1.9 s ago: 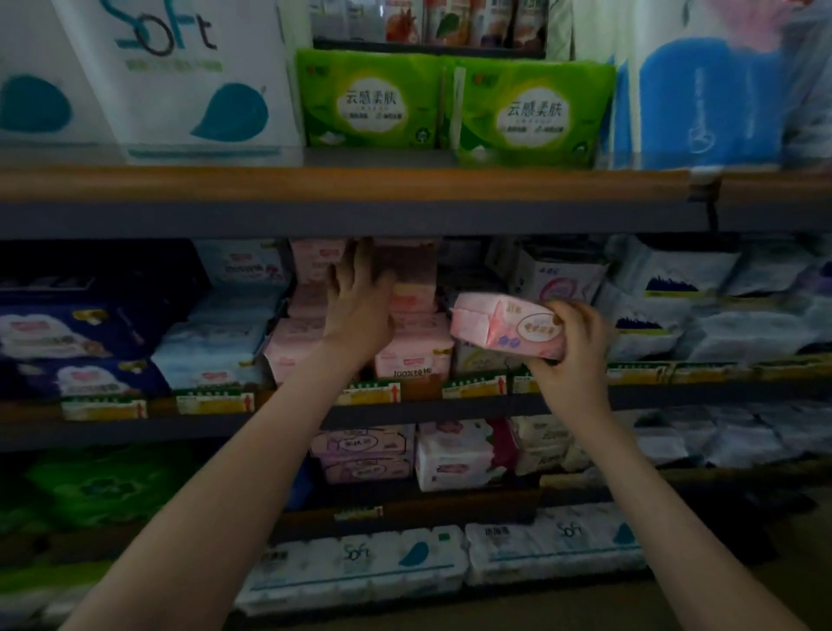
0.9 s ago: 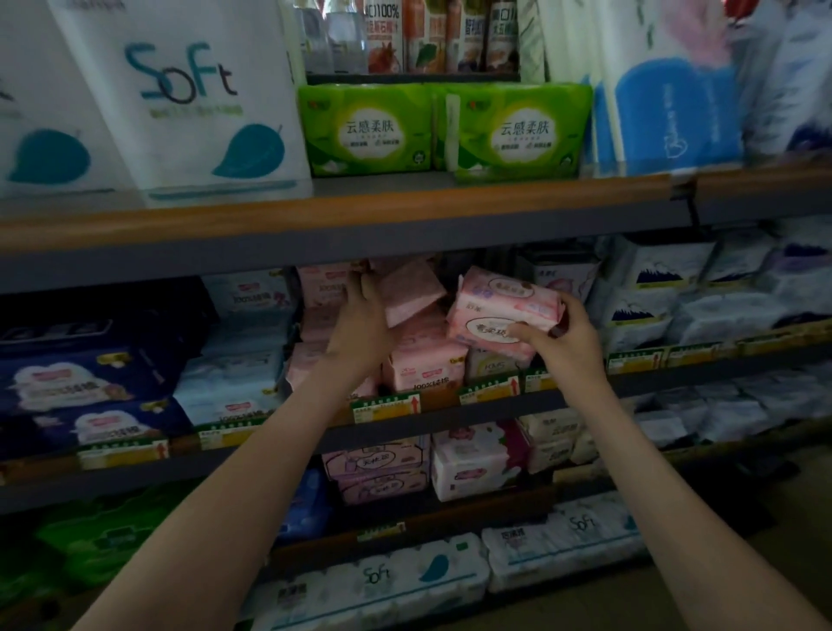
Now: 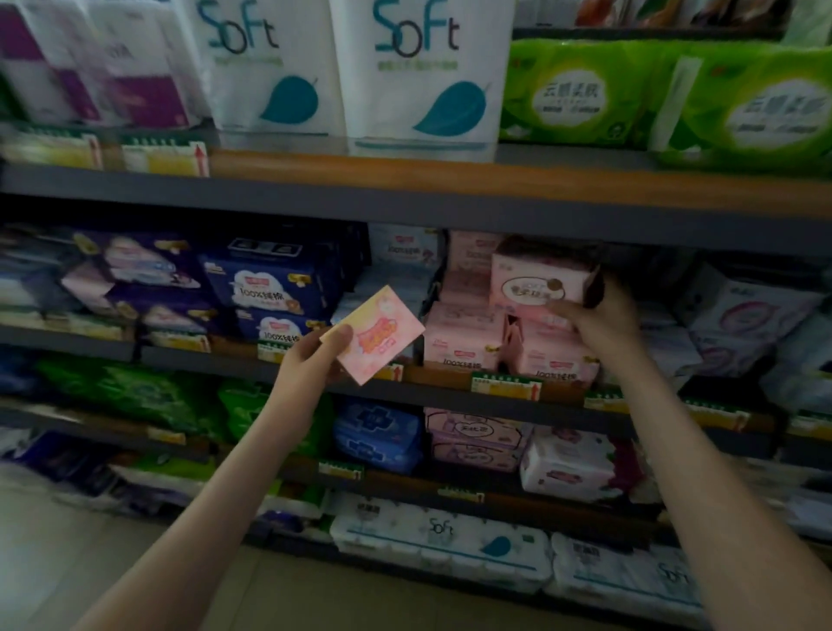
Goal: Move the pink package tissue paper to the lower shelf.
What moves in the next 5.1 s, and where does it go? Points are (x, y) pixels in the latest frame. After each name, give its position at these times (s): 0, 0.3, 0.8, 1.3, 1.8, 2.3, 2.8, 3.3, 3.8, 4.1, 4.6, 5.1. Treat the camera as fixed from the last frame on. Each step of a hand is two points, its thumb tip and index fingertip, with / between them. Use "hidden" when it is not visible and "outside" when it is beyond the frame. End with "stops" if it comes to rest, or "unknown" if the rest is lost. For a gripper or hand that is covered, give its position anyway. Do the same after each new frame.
small pink and yellow square pack: (377, 334) (363, 358) (51, 390) outside outside outside outside outside outside outside outside hidden
left hand: (347, 327)/(349, 329) (334, 353)/(340, 354) (1, 392)/(51, 384) outside outside outside outside outside outside outside outside outside
right hand: (543, 302)/(567, 278) (507, 302)/(578, 248) (71, 398)/(146, 354) outside outside outside outside outside outside outside outside outside

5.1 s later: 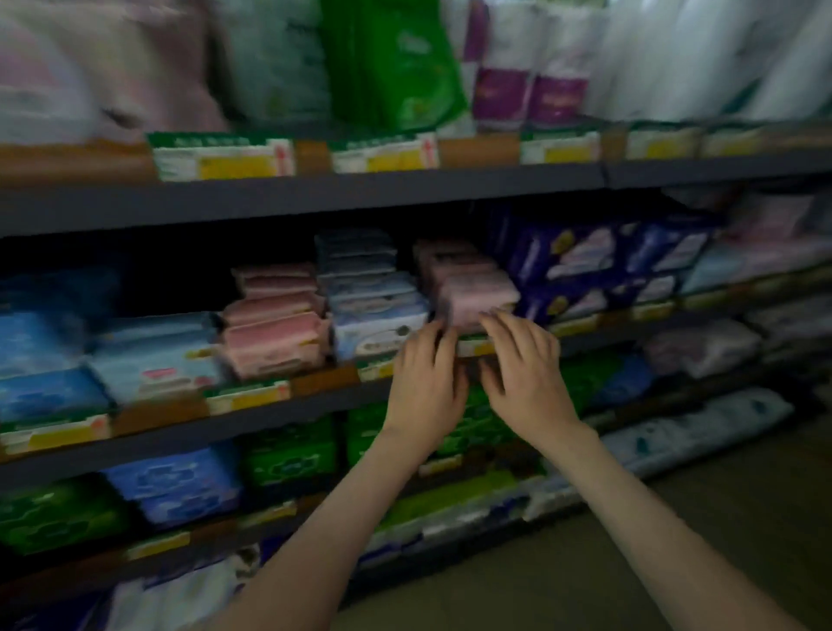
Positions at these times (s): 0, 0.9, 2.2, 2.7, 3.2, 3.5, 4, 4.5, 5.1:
pink tissue pack with oval label: hidden hidden hidden hidden (774, 215) (774, 215) (774, 215) (777, 212) (793, 237)
pink 100% cotton soft pack: (477, 299) (477, 299) (488, 306) (529, 350) (694, 360) outside outside outside outside
left hand: (458, 366)/(453, 330) (557, 302)/(543, 258) (474, 323)/(467, 274) (524, 361)/(483, 333) (696, 351)/(649, 328) outside/(793, 317) outside (781, 239)/(768, 197) (789, 267)/(787, 235)
right hand: (483, 360)/(483, 316) (588, 291)/(611, 263) (562, 329)/(573, 291) (536, 372)/(534, 292) (696, 377)/(671, 337) outside/(825, 326) outside outside outside

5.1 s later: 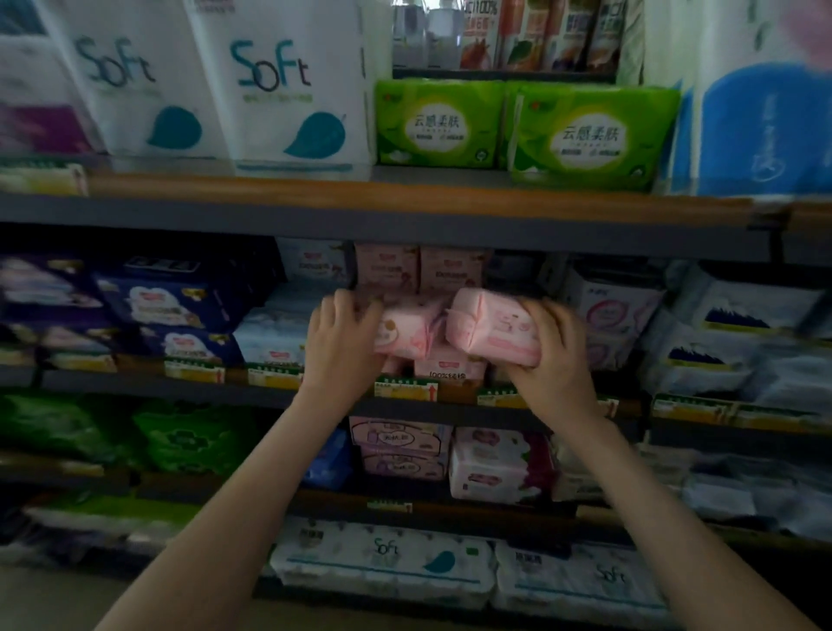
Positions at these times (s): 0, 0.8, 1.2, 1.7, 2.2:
pink tissue pack with oval label: (400, 327) (184, 357) outside outside outside
pink 100% cotton soft pack: (495, 328) (397, 290) hidden hidden hidden
left hand: (372, 365)/(363, 320) (189, 387)/(144, 341) outside outside outside
right hand: (496, 358)/(525, 300) (224, 382)/(207, 316) outside outside outside

